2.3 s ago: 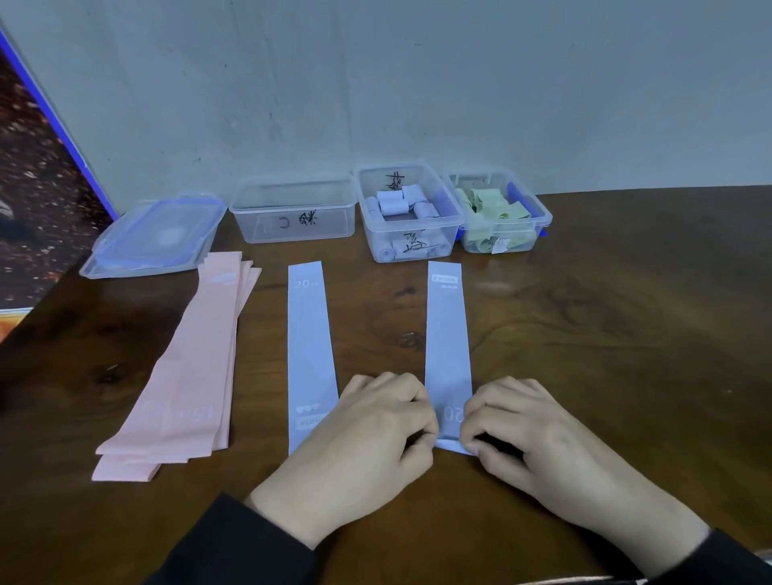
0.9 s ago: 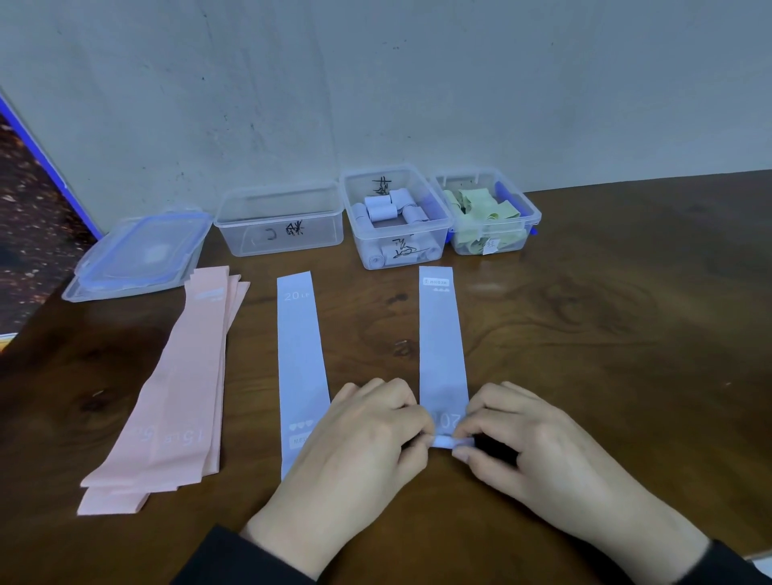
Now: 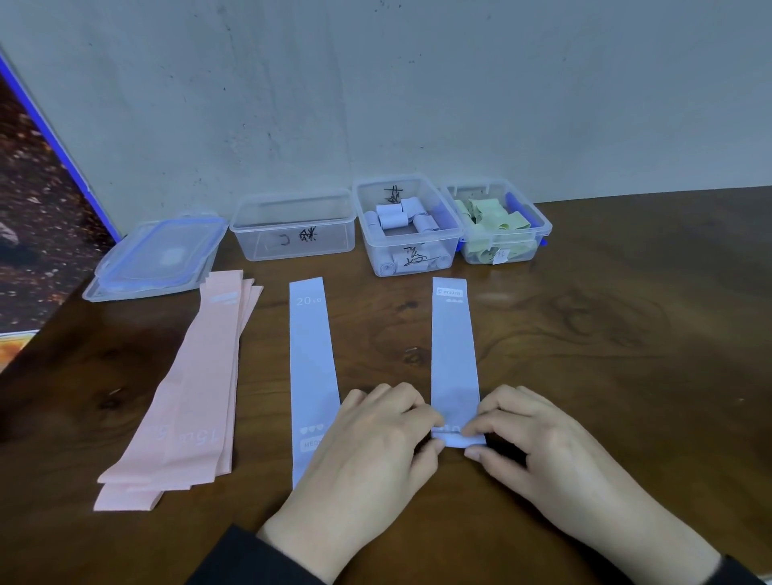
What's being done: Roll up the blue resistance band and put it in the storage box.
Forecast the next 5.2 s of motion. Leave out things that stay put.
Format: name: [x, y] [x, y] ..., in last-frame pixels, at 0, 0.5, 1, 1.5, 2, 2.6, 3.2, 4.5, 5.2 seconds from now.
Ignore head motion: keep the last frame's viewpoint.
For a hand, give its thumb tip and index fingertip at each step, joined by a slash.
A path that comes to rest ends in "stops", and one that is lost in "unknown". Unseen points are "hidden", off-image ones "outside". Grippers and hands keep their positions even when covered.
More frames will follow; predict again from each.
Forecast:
blue resistance band: [455, 365] [453, 370] [450, 371] [453, 375] [450, 381] [452, 387] [450, 395] [453, 410] [453, 416]
left hand: [442, 436]/[440, 433] [442, 436]/[438, 438] [442, 440]/[444, 420] [436, 422]/[439, 428] [439, 429]/[440, 428] [440, 429]/[443, 429] [447, 438]/[445, 423] [441, 433]/[441, 423] [442, 438]/[441, 417]
right hand: [470, 453]/[460, 441] [472, 439]/[464, 442] [471, 439]/[460, 432] [473, 441]/[463, 434] [472, 440]/[458, 425] [473, 446]/[464, 430] [474, 433]/[460, 425] [472, 445]/[461, 418] [474, 437]/[459, 418]

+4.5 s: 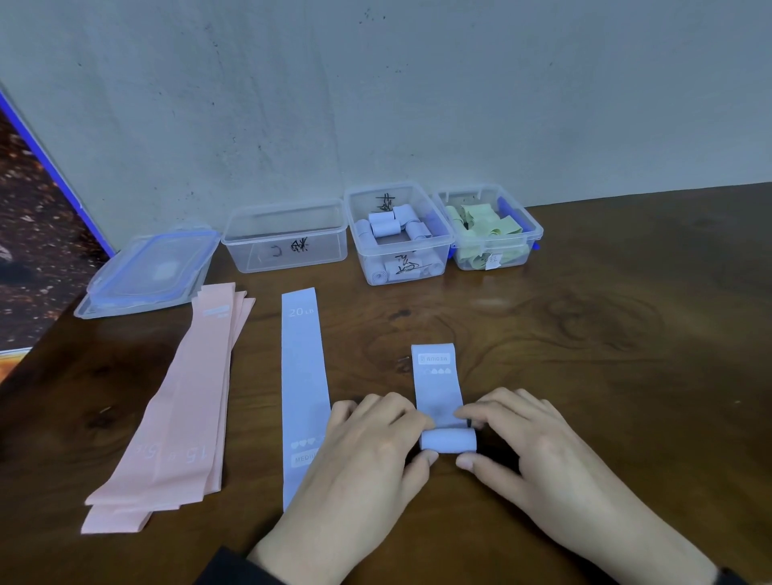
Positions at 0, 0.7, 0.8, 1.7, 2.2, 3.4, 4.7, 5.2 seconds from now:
blue resistance band: [444, 421] [444, 427] [445, 427] [445, 431] [446, 434] [441, 403] [452, 332] [407, 191]
left hand: [432, 445]/[433, 434] [433, 449]/[433, 427] [432, 445]/[433, 427] [435, 449]/[432, 425] [434, 446]/[434, 425] [443, 414]/[442, 374] [445, 322]/[457, 285] [350, 233]/[359, 235]
right hand: [464, 456]/[453, 428] [466, 448]/[451, 429] [465, 451]/[451, 425] [463, 456]/[453, 429] [463, 450]/[452, 428] [445, 388]/[437, 396] [457, 342]/[445, 326] [422, 200]/[424, 204]

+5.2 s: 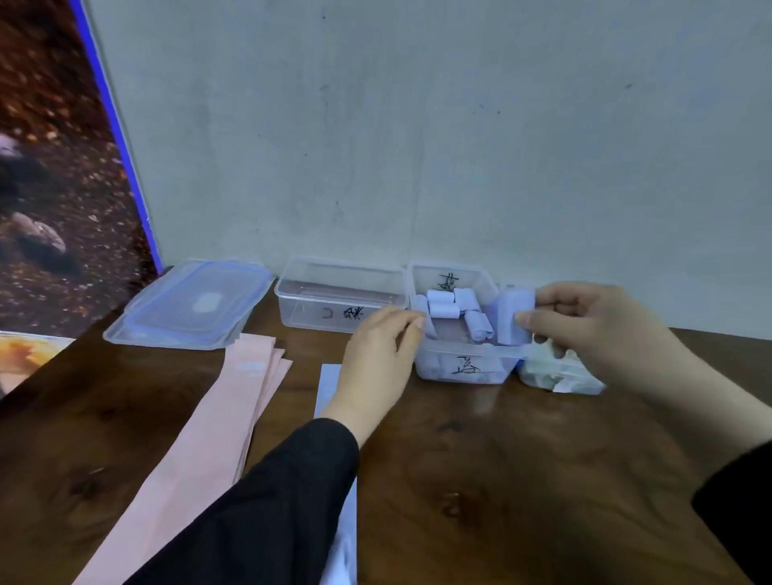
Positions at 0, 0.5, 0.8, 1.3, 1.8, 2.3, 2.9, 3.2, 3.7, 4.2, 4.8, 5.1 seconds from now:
blue resistance band: [515, 316] [451, 310] [442, 323] [443, 331] [439, 324] stops
blue resistance band: [344, 519] [344, 519] [344, 519] [344, 519] [344, 519] [344, 519] [344, 519] [344, 519] [383, 535] [406, 566] [416, 568] [416, 559]
left hand: [418, 324]/[424, 325] [424, 338]/[427, 316] [426, 338]/[429, 317] [427, 339]/[432, 319] [427, 339]/[428, 314] [424, 342]/[423, 314] [397, 303]/[398, 317] [328, 443]/[332, 418] [358, 518]/[384, 459] outside/[398, 561] outside outside
right hand: [518, 319]/[522, 326] [461, 315]/[476, 312] [454, 325]/[460, 317] [449, 326]/[459, 325] [455, 316]/[461, 319] [480, 295]/[482, 315] [409, 398]/[397, 407] [363, 528]/[361, 533] [381, 546]/[387, 471] outside outside outside

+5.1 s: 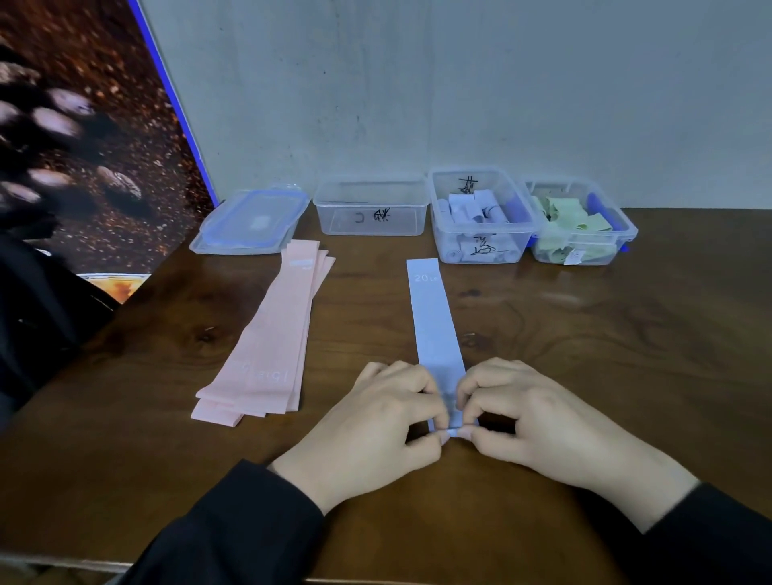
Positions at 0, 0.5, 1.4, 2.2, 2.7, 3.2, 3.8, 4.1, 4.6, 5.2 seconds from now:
blue resistance band: [435, 341] [436, 342] [439, 341] [441, 339] [441, 344] [443, 348] [443, 350] [439, 356] [441, 362] [442, 367]
left hand: [448, 431]/[442, 434] [447, 429]/[441, 425] [440, 413]/[435, 408] [438, 405]/[436, 398] [441, 405]/[437, 390] [439, 400]/[438, 383] [433, 392]/[436, 381] [437, 400]/[438, 382] [434, 396]/[434, 380] [434, 392]/[436, 378]
right hand: [459, 434]/[473, 438] [460, 436]/[456, 431] [459, 411]/[453, 413] [463, 404]/[449, 403] [461, 401]/[449, 400] [463, 397]/[451, 395] [462, 403]/[455, 391] [463, 397]/[456, 395] [462, 399]/[452, 391] [460, 407]/[457, 395]

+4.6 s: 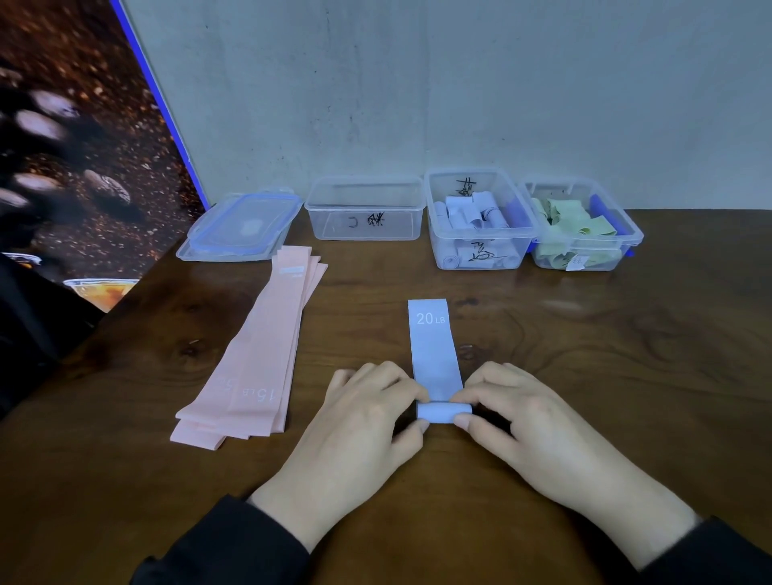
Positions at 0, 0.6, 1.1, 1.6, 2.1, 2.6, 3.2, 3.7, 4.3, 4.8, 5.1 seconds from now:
blue resistance band: [437, 376] [439, 380] [439, 388] [439, 394] [442, 399] [442, 401] [441, 400] [441, 384] [442, 364] [490, 308] [504, 222]
left hand: [428, 417]/[428, 399] [428, 412]/[431, 396] [430, 419]/[430, 396] [427, 418]/[428, 393] [429, 417]/[431, 393] [429, 421]/[429, 390] [429, 409]/[429, 386] [426, 381]/[429, 365] [435, 371]/[434, 343] [468, 305]/[481, 273] [482, 232]/[489, 204]
right hand: [458, 420]/[448, 410] [456, 428]/[453, 415] [457, 422]/[451, 413] [458, 417]/[448, 407] [454, 433]/[447, 404] [456, 424]/[449, 411] [456, 414]/[451, 405] [452, 381]/[443, 380] [442, 370]/[430, 351] [486, 318]/[478, 301] [503, 236]/[507, 231]

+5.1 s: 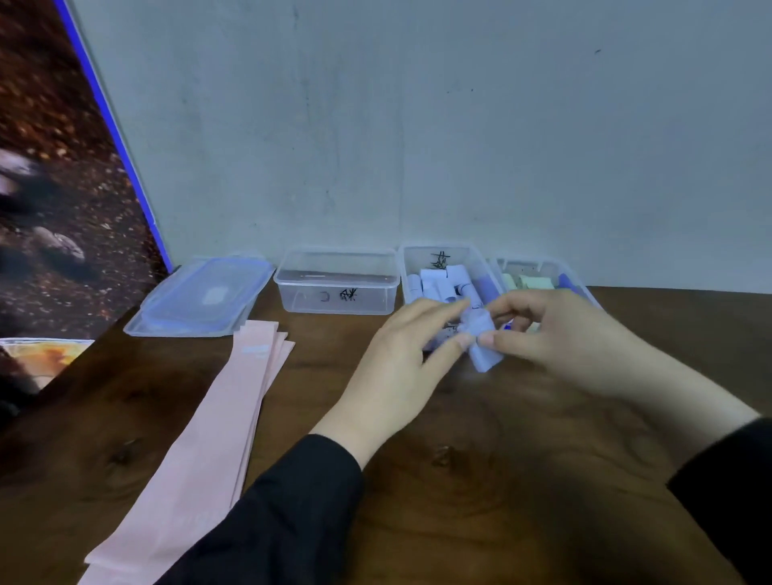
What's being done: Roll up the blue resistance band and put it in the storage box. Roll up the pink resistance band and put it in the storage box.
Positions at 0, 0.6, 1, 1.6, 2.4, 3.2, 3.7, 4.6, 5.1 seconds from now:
blue resistance band: [480, 339] [452, 294] [445, 305] [440, 312] hidden [450, 303] stops
pink resistance band: [224, 434] [224, 434] [224, 434] [224, 434] [224, 434] [258, 424] [253, 429] [353, 415] [389, 426]
left hand: [457, 330]/[464, 300] [421, 310]/[413, 289] [422, 311]/[414, 291] [423, 309]/[416, 290] [394, 288]/[403, 296] [195, 442]/[211, 421] [148, 414]/[164, 432] [369, 288]/[383, 306] [356, 227]/[375, 223]
right hand: [479, 336]/[482, 330] [448, 299]/[449, 285] [442, 310]/[445, 300] [447, 306]/[447, 312] [410, 313]/[404, 323] [202, 473]/[228, 439] [216, 504]/[209, 533] [356, 439]/[376, 452] [373, 470]/[355, 451]

